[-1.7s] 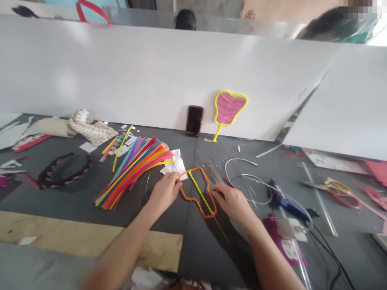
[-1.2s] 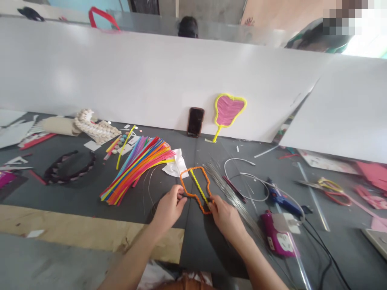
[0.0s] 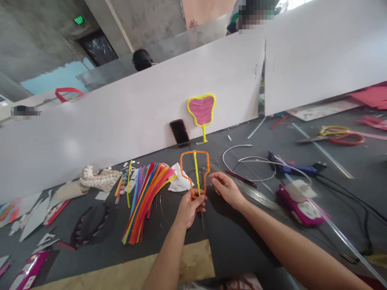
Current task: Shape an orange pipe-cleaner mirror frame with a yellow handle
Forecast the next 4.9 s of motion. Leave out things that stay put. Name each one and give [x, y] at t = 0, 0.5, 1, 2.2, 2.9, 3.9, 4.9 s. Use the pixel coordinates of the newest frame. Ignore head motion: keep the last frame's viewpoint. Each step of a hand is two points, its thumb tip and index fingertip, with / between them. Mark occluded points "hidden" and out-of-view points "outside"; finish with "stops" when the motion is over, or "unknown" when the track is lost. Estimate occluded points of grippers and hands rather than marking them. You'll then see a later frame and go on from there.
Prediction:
left hand: [206, 195]/[203, 193] [205, 195]/[202, 194] [208, 197]/[206, 195] [207, 192]/[203, 192] [206, 189]/[202, 190] [203, 178]/[208, 182] [207, 186]/[207, 185]
right hand: [212, 180]/[207, 178] [211, 183]/[205, 180] [213, 173]/[210, 173] [208, 179]/[209, 176] [204, 182]/[204, 181] [205, 189]/[202, 194] [211, 175]/[209, 176]

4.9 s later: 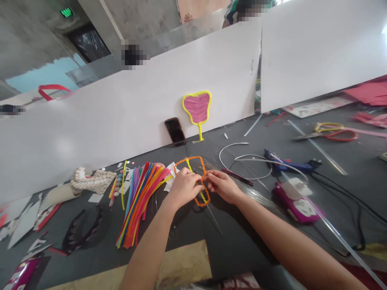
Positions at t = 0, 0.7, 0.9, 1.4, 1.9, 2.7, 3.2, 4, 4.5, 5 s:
orange pipe-cleaner frame with yellow center stem: [194, 179] [201, 188] [201, 188] [202, 188] [206, 187] [200, 173] [198, 173] stops
left hand: [203, 186]/[203, 185] [204, 190]/[205, 185] [199, 195]/[203, 194] [215, 222]/[212, 203] [213, 220]/[211, 202] [214, 196]/[211, 195] [211, 195]/[209, 194] [207, 194]/[203, 192] [201, 178]/[206, 176] [199, 175]/[202, 172]
right hand: [206, 175]/[205, 176] [213, 180]/[208, 176] [216, 180]/[211, 178] [210, 192]/[208, 186] [214, 189]/[210, 183] [208, 180]/[207, 180] [210, 176]/[209, 178] [205, 184]/[206, 188] [205, 186]/[202, 189] [207, 183]/[205, 186]

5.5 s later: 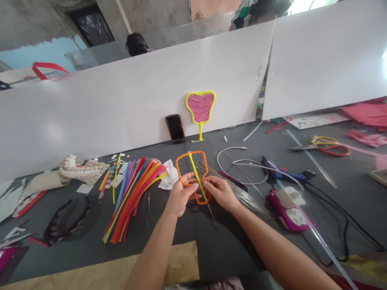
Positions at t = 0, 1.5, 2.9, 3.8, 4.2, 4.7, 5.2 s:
orange pipe-cleaner frame with yellow center stem: [196, 175] [204, 172] [200, 168] stops
left hand: [200, 183]/[197, 174] [208, 189]/[203, 188] [207, 190]/[194, 188] [207, 189]/[200, 181] [207, 188]/[198, 183] stops
right hand: [203, 182]/[203, 187] [211, 176]/[210, 175] [209, 177]/[206, 181] [212, 172]/[210, 177] [207, 177]/[209, 180] [209, 176]/[207, 175] [212, 173]/[210, 171]

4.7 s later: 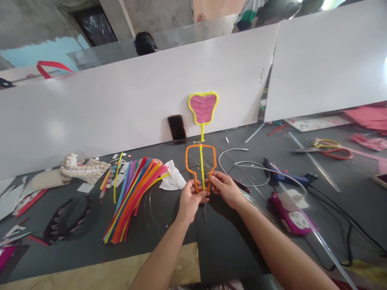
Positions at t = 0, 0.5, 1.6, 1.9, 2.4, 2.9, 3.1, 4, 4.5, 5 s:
orange pipe-cleaner frame with yellow center stem: [202, 167] [200, 167] [204, 171] [198, 166] [197, 167] [198, 170] [190, 178] [186, 176] [195, 164] [204, 166]
left hand: [209, 190]/[200, 184] [208, 189]/[200, 185] [207, 196]/[200, 190] [205, 191]/[197, 188] [206, 191]/[198, 189] [191, 183]/[192, 179] [182, 181]/[184, 179] [181, 185]/[180, 180] [200, 192]/[200, 187] [204, 192]/[202, 190]
right hand: [210, 176]/[209, 176] [214, 174]/[212, 172] [221, 174]/[212, 170] [215, 172]/[213, 171] [205, 181]/[204, 186] [203, 184]/[205, 189] [198, 191]/[200, 195] [190, 206]/[191, 201] [201, 190]/[199, 185] [214, 175]/[209, 176]

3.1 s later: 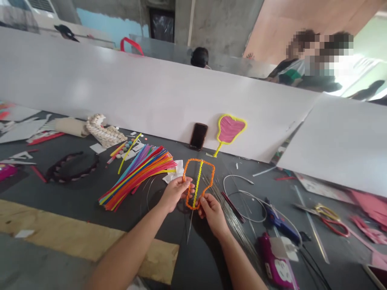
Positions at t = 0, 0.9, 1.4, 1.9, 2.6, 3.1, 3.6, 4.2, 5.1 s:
orange pipe-cleaner frame with yellow center stem: [198, 181] [196, 178] [209, 171] [215, 177] [210, 173] [214, 176] [213, 174] [213, 177] [215, 177]
left hand: [192, 181]/[192, 180] [190, 183]/[189, 179] [204, 198]/[203, 194] [207, 200]/[204, 198] [205, 195]/[201, 194] [206, 197]/[203, 196] [204, 195]/[201, 194] [207, 200]/[206, 198] [208, 199]/[207, 198]
right hand: [201, 197]/[200, 201] [190, 206]/[190, 202] [206, 196]/[204, 192] [223, 188]/[216, 188] [224, 187]/[221, 187] [226, 186]/[219, 190] [225, 187]/[219, 192] [219, 191]/[218, 190] [220, 190]/[218, 191]

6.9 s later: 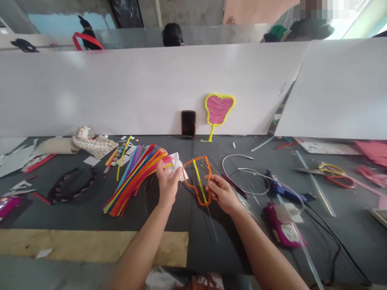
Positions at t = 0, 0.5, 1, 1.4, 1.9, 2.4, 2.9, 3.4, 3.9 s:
orange pipe-cleaner frame with yellow center stem: [199, 179] [193, 197] [194, 198] [198, 184] [195, 191] [199, 192] stops
left hand: [184, 169]/[174, 159] [198, 180]/[198, 184] [198, 183]/[197, 191] [193, 165]/[196, 160] [192, 172]/[195, 169] [198, 177]/[204, 176] [203, 178]/[206, 178] [203, 171]/[201, 176] [208, 175]/[204, 178]
right hand: [208, 181]/[206, 179] [201, 190]/[198, 191] [203, 198]/[204, 206] [205, 184]/[202, 189] [202, 190]/[203, 194] [206, 192]/[208, 194] [209, 191]/[207, 193] [211, 191]/[210, 194] [211, 190]/[211, 193]

